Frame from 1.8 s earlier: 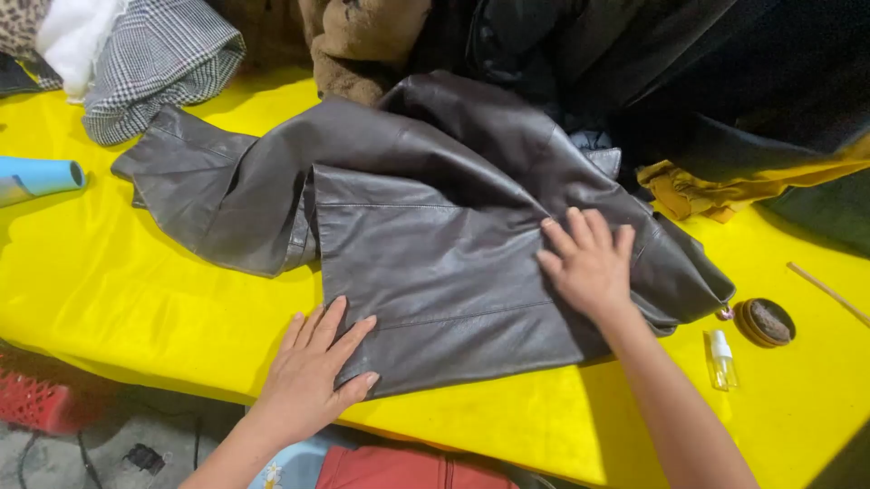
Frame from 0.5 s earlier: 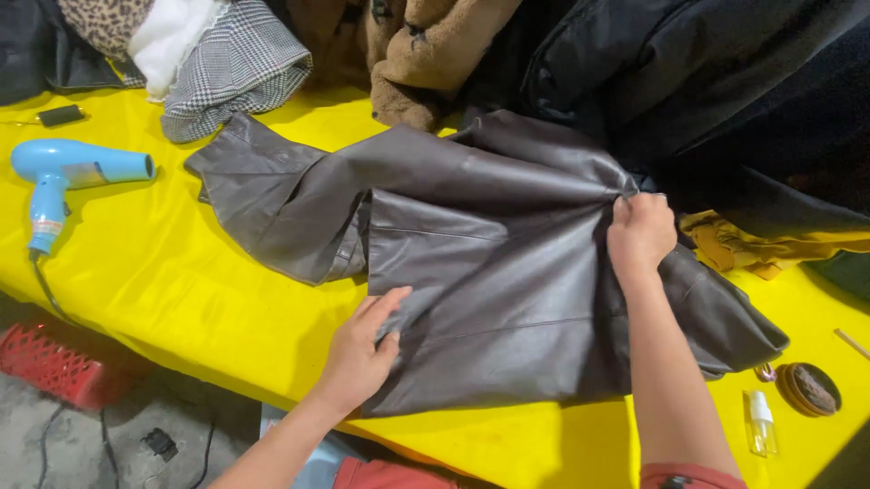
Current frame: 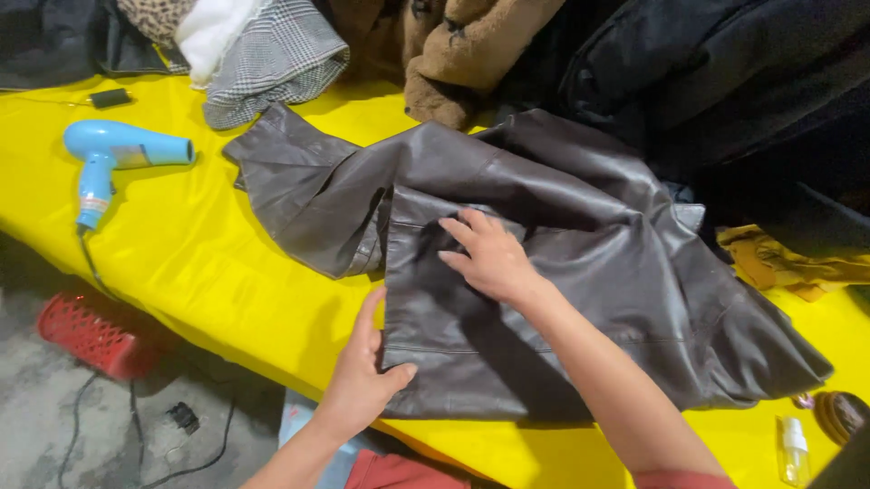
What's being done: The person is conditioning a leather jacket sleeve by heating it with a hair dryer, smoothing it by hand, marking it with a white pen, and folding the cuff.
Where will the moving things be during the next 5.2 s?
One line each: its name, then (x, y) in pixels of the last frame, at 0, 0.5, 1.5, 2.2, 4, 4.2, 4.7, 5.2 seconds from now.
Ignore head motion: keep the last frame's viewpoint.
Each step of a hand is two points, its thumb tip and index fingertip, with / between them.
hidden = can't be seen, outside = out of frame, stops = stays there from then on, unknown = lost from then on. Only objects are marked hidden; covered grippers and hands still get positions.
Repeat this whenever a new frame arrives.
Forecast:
dark brown leather jacket: (533, 238) (541, 247) (558, 253) (572, 243) (567, 225) (585, 221) (565, 230) (569, 246)
left hand: (416, 364)/(387, 287) (411, 352)/(375, 286) (429, 386)/(398, 404) (440, 424)/(410, 430) (427, 435)/(412, 449) (444, 437)/(392, 447) (417, 404)/(376, 423) (403, 416)/(382, 416)
right hand: (445, 256)/(443, 222) (480, 220)/(481, 213) (463, 246)/(473, 210) (488, 141)/(481, 141) (397, 124)/(380, 82) (434, 206)/(417, 168) (466, 213)/(471, 178) (462, 289)/(472, 235)

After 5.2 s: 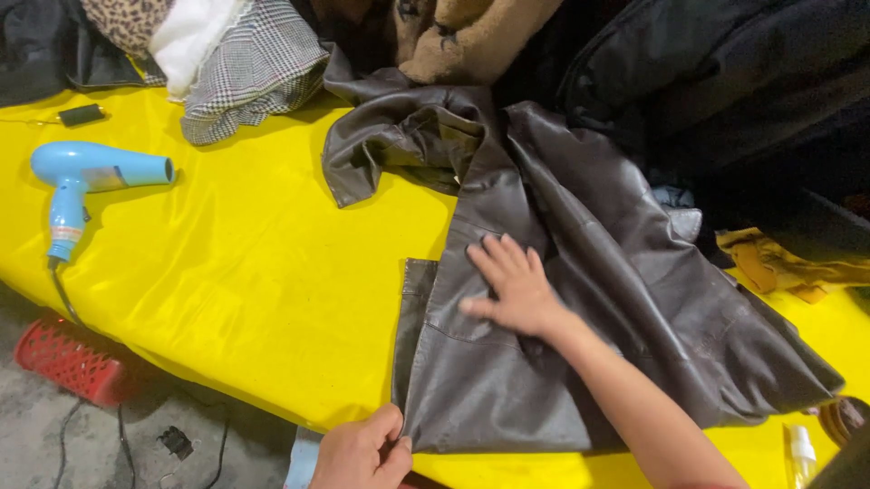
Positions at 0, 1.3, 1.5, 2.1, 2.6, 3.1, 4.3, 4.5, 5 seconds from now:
dark brown leather jacket: (571, 258) (549, 273) (549, 274) (554, 270) (542, 257) (538, 254) (555, 257) (543, 257) (540, 255)
small stained polishing sponge: hidden (865, 420) (865, 423) outside (412, 339) (418, 316) (462, 227) (428, 268) (433, 273)
left hand: (407, 442)/(385, 444) (403, 397)/(415, 372) (401, 397)/(414, 380) (419, 416)/(435, 411) (431, 420)/(434, 401) (425, 420)/(430, 407) (440, 299)/(428, 234) (435, 305)/(433, 229) (435, 307)/(427, 214)
right hand: (463, 306)/(470, 247) (830, 432)/(858, 425) outside (867, 337)/outside (424, 347)/(410, 336) (424, 329)/(414, 320) (464, 232)/(467, 224) (429, 273)/(422, 263) (436, 280)/(429, 266)

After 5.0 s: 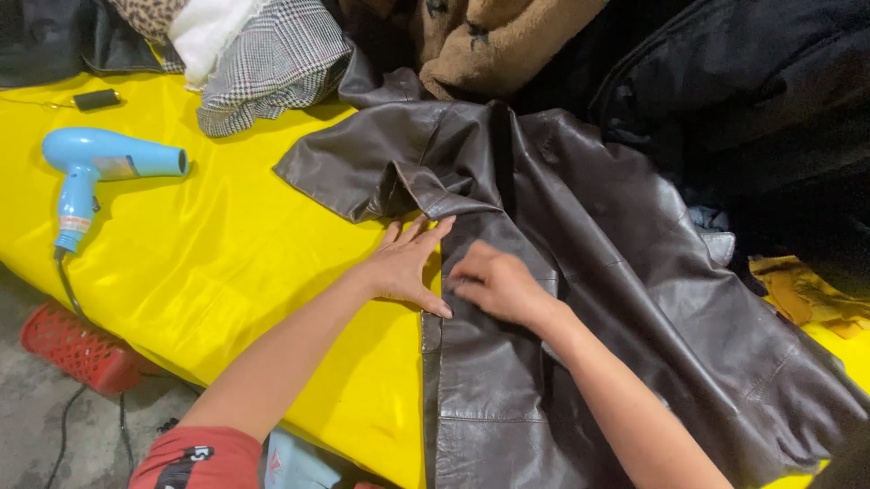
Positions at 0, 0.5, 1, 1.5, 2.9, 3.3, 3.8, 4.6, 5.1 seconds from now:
small stained polishing sponge: (453, 283) (450, 289) (475, 295) (454, 338) (459, 360) (465, 432) (444, 308) (454, 292) (457, 347)
left hand: (455, 320)/(450, 220) (455, 321)/(449, 219) (458, 298)/(462, 245) (459, 287)/(463, 246) (460, 277)/(465, 245) (461, 301)/(469, 234) (427, 257)/(458, 245) (449, 253)/(453, 219) (459, 282)/(458, 227)
right hand: (456, 290)/(449, 275) (450, 296)/(447, 281) (473, 301)/(470, 286) (457, 344)/(451, 336) (458, 364)/(453, 357) (470, 443)/(459, 432) (447, 315)/(441, 304) (457, 299)/(454, 288) (457, 360)/(454, 345)

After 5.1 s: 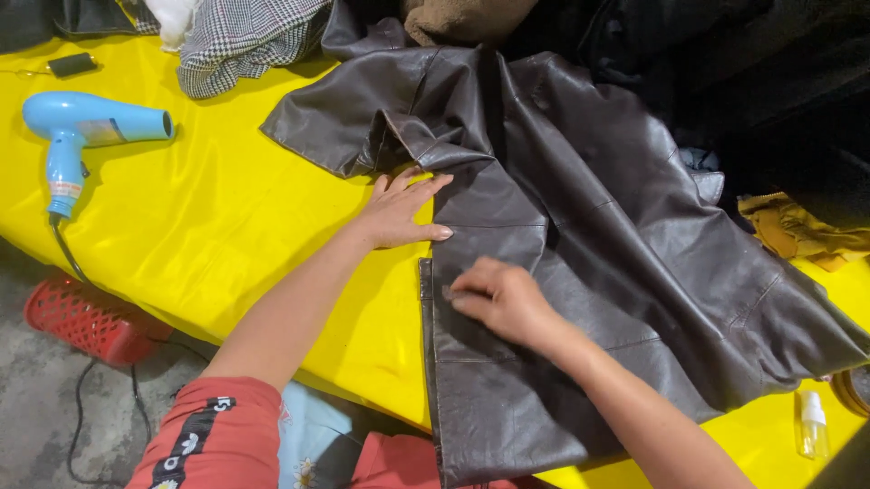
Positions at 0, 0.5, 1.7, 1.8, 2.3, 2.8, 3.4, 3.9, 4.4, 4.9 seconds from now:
small stained polishing sponge: (451, 293) (450, 217) (437, 298) (439, 357) (484, 369) (592, 259) (525, 266) (453, 281) (441, 283) (487, 294)
left hand: (451, 232)/(448, 179) (431, 184)/(443, 168) (456, 207)/(445, 167) (454, 225)/(446, 167) (441, 211)/(443, 170) (459, 210)/(446, 209) (440, 183)/(440, 178) (442, 184)/(440, 184) stops
right hand: (452, 305)/(449, 292) (453, 224)/(452, 211) (443, 305)/(436, 292) (445, 363)/(436, 357) (499, 378)/(489, 366) (596, 265)/(599, 253) (527, 276)/(529, 258) (457, 290)/(453, 281) (444, 292)/(440, 285) (493, 302)/(489, 292)

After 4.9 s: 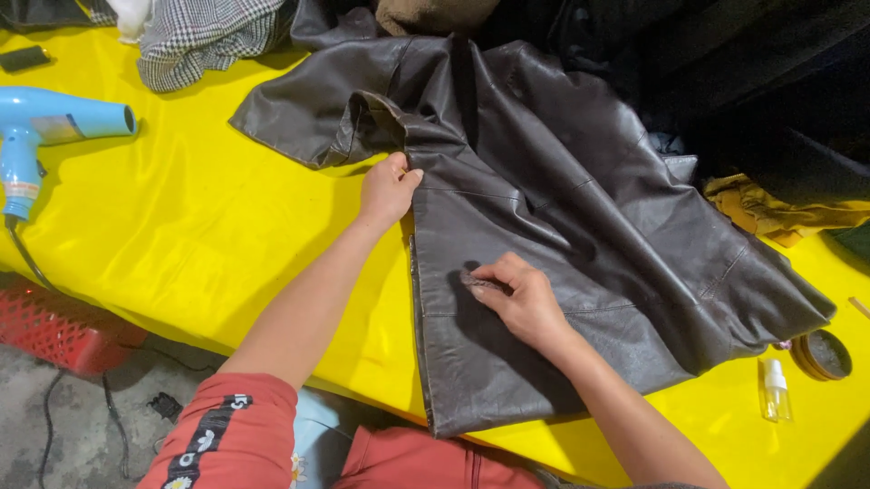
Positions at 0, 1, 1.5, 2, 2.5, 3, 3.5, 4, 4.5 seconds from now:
small stained polishing sponge: (472, 280) (430, 235) (547, 272) (537, 331) (416, 216) (419, 204) (419, 242) (457, 326) (587, 270)
left hand: (425, 174)/(418, 179) (413, 169)/(411, 176) (447, 213)/(416, 155) (430, 199)/(429, 196) (412, 182)/(415, 192) (409, 176)/(412, 179) (409, 176)/(409, 183) (415, 171)/(411, 165) (497, 398)/(522, 336)
right hand: (478, 288)/(473, 279) (429, 245)/(427, 235) (553, 273)/(548, 260) (545, 335)/(542, 331) (418, 223)/(412, 212) (419, 212)/(416, 199) (423, 253)/(417, 238) (464, 337)/(456, 325) (589, 275)/(589, 268)

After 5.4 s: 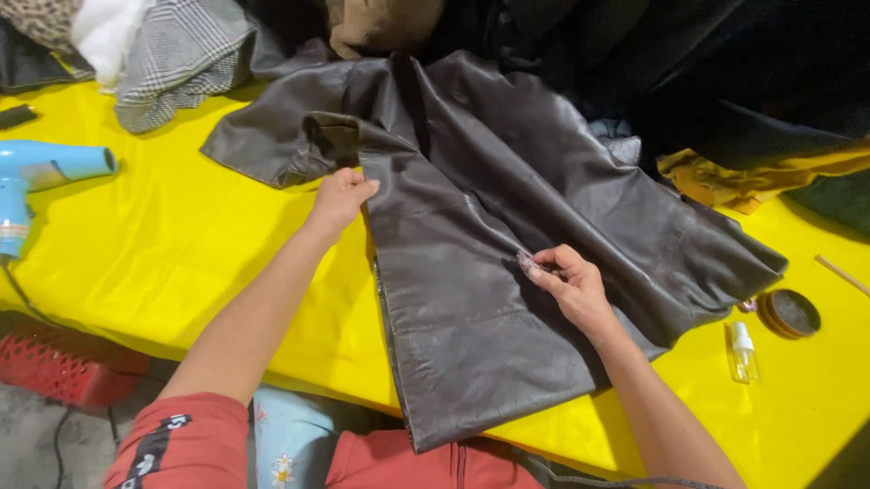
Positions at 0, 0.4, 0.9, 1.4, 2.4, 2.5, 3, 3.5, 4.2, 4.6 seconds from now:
small stained polishing sponge: (527, 262) (523, 269) (517, 277) (433, 329) (387, 272) (389, 323) (392, 318) (372, 251) (544, 266) (831, 302)
left hand: (376, 186)/(368, 181) (373, 183)/(368, 173) (371, 180)/(367, 177) (383, 225)/(397, 190) (374, 210)/(388, 196) (374, 210)/(388, 196) (368, 193)/(361, 177) (366, 188)/(368, 191) (366, 179)/(367, 179) (396, 208)/(376, 174)
right hand: (530, 272)/(532, 260) (526, 280)/(526, 268) (524, 288)/(522, 276) (442, 339)/(436, 328) (391, 279)/(386, 271) (393, 327)/(386, 321) (399, 321)/(390, 316) (376, 258)/(373, 250) (560, 272)/(558, 258) (830, 287)/(848, 301)

